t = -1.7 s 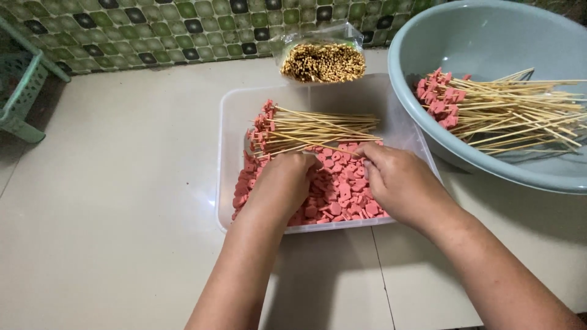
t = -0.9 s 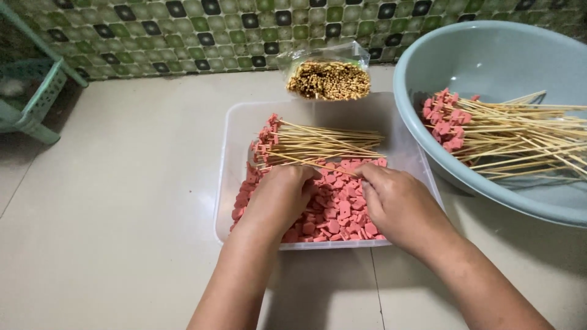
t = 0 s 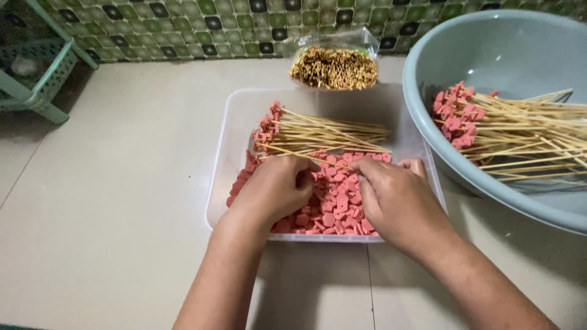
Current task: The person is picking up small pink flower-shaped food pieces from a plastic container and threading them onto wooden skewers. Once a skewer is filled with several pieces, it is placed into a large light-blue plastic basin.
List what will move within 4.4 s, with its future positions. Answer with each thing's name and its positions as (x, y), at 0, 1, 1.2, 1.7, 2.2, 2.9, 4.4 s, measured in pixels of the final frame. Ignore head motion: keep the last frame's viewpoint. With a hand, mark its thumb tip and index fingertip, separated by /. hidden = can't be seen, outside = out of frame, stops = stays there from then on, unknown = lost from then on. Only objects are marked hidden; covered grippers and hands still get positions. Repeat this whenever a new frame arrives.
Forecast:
wooden skewer: (316, 159) (321, 159) (320, 160) (319, 156) (323, 146) (329, 126) (323, 129)
pink flower-shaped food piece: hidden hidden hidden hidden hidden (285, 124) (278, 110)
left hand: (306, 182)/(312, 175) (299, 186)/(312, 172) (302, 182)/(309, 167) (299, 174)/(313, 164) (302, 179)/(309, 170) (288, 132)/(295, 124) (271, 117)/(260, 79)
right hand: (365, 181)/(353, 179) (367, 180)/(361, 181) (368, 182)/(358, 181) (369, 179)/(358, 179) (364, 161)/(352, 161) (363, 147)/(350, 146) (368, 154)/(337, 138)

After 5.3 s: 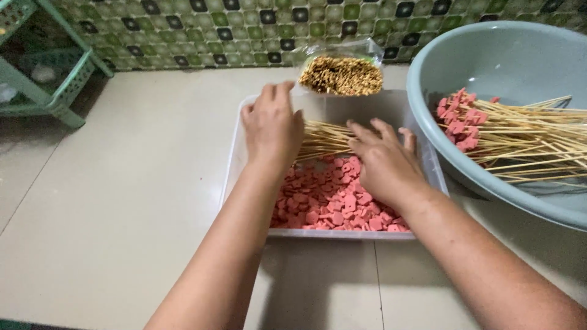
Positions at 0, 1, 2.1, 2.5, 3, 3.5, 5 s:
left hand: (296, 114)/(292, 85) (312, 80)/(318, 83) (356, 213)/(353, 192) (346, 219)/(362, 204) (362, 206)/(355, 195) (350, 185)/(352, 198) (309, 146)/(322, 131)
right hand: (372, 164)/(353, 150) (378, 155)/(357, 133) (363, 143)/(353, 144) (363, 147)/(355, 147) (363, 148)/(355, 147) (363, 149)/(355, 150) (373, 149)/(348, 131)

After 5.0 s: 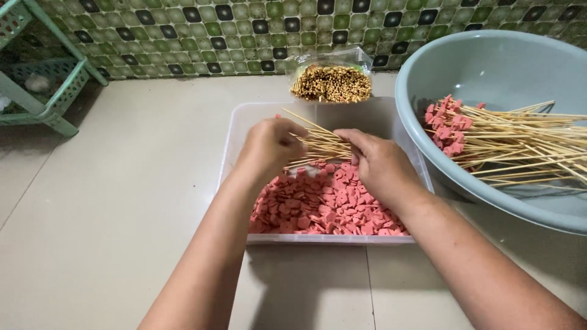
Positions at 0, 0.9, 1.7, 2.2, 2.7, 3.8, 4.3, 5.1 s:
left hand: (300, 151)/(312, 136) (269, 124)/(270, 110) (281, 127)/(281, 121) (284, 129)/(284, 121) (282, 139)/(270, 118) (316, 97)/(314, 88) (352, 110)/(350, 108) (371, 206)/(366, 205)
right hand: (361, 153)/(337, 136) (364, 156)/(327, 140) (362, 155)/(332, 142) (360, 149)/(344, 153) (358, 165)/(352, 140) (362, 168)/(354, 161) (357, 155)/(348, 139) (342, 139)/(339, 129)

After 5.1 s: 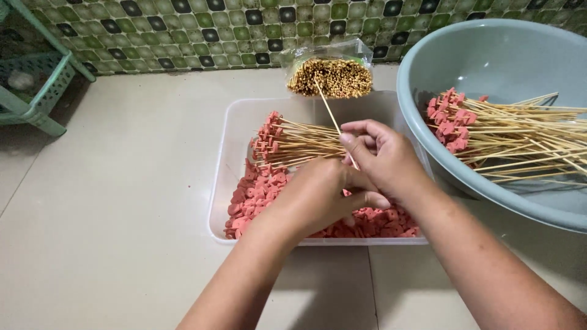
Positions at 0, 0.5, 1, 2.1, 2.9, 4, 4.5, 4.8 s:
wooden skewer: (336, 125) (343, 109) (338, 108) (333, 115) (320, 132) (325, 133) hidden hidden
left hand: (379, 207)/(373, 206) (367, 219)/(357, 191) (341, 207)/(352, 201) (333, 164)/(339, 143) (274, 115)/(274, 106) (287, 124)/(287, 115) (270, 123)/(269, 110) (279, 121)/(268, 98)
right hand: (346, 136)/(343, 126) (361, 141)/(355, 139) (364, 139)/(356, 138) (359, 141)/(353, 140) (358, 160)/(330, 141) (357, 154)/(331, 137) (352, 156)/(344, 133) (352, 160)/(342, 134)

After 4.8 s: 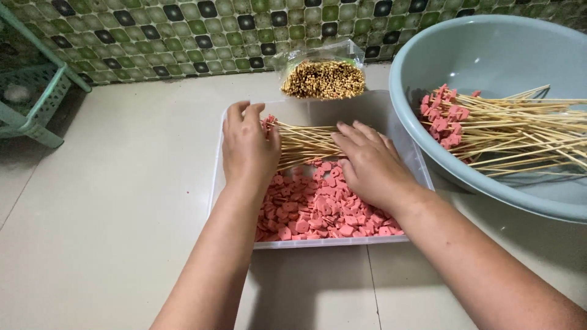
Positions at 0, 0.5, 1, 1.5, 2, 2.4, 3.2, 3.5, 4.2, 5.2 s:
wooden skewer: hidden hidden hidden hidden (336, 121) (345, 89) (326, 99) (326, 98) (325, 103) (326, 105)
pink flower-shaped food piece: hidden hidden hidden hidden hidden hidden hidden hidden (325, 200) (290, 161)
left hand: (271, 130)/(259, 107) (300, 107)/(300, 89) (307, 100)/(308, 93) (312, 81)/(310, 92) (358, 169)/(367, 164) (351, 215)/(358, 198) (342, 221)/(356, 208) (341, 222)/(350, 199) (320, 206)/(338, 181) (303, 164)/(310, 145)
right hand: (345, 165)/(335, 139) (347, 161)/(340, 150) (352, 171)/(349, 160) (347, 162)/(337, 153) (366, 117)/(345, 119) (356, 132)/(347, 139) (351, 144)/(348, 148) (351, 146)/(348, 148) (350, 148)/(346, 150) (350, 145)/(345, 152)

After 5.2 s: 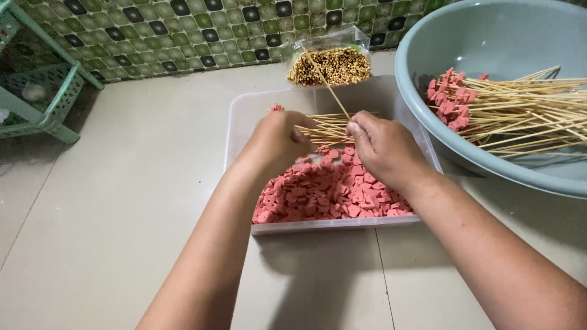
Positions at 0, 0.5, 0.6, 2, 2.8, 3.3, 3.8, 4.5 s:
wooden skewer: (329, 88) (318, 121) (315, 120) (319, 125) hidden hidden hidden hidden
pink flower-shaped food piece: (294, 146) (280, 132) (276, 132) hidden hidden hidden hidden hidden
left hand: (307, 148)/(314, 129) (285, 112)/(283, 108) (278, 110)/(273, 104) (279, 111)/(276, 103) (268, 118)/(257, 98) (299, 116)/(305, 76) (306, 128)/(314, 78) (314, 93)/(322, 87)
right hand: (354, 128)/(349, 135) (350, 137)/(340, 139) (353, 139)/(338, 137) (352, 138)/(339, 133) (370, 141)/(355, 123) (362, 148)/(348, 135) (362, 148)/(348, 136) (366, 148)/(353, 139)

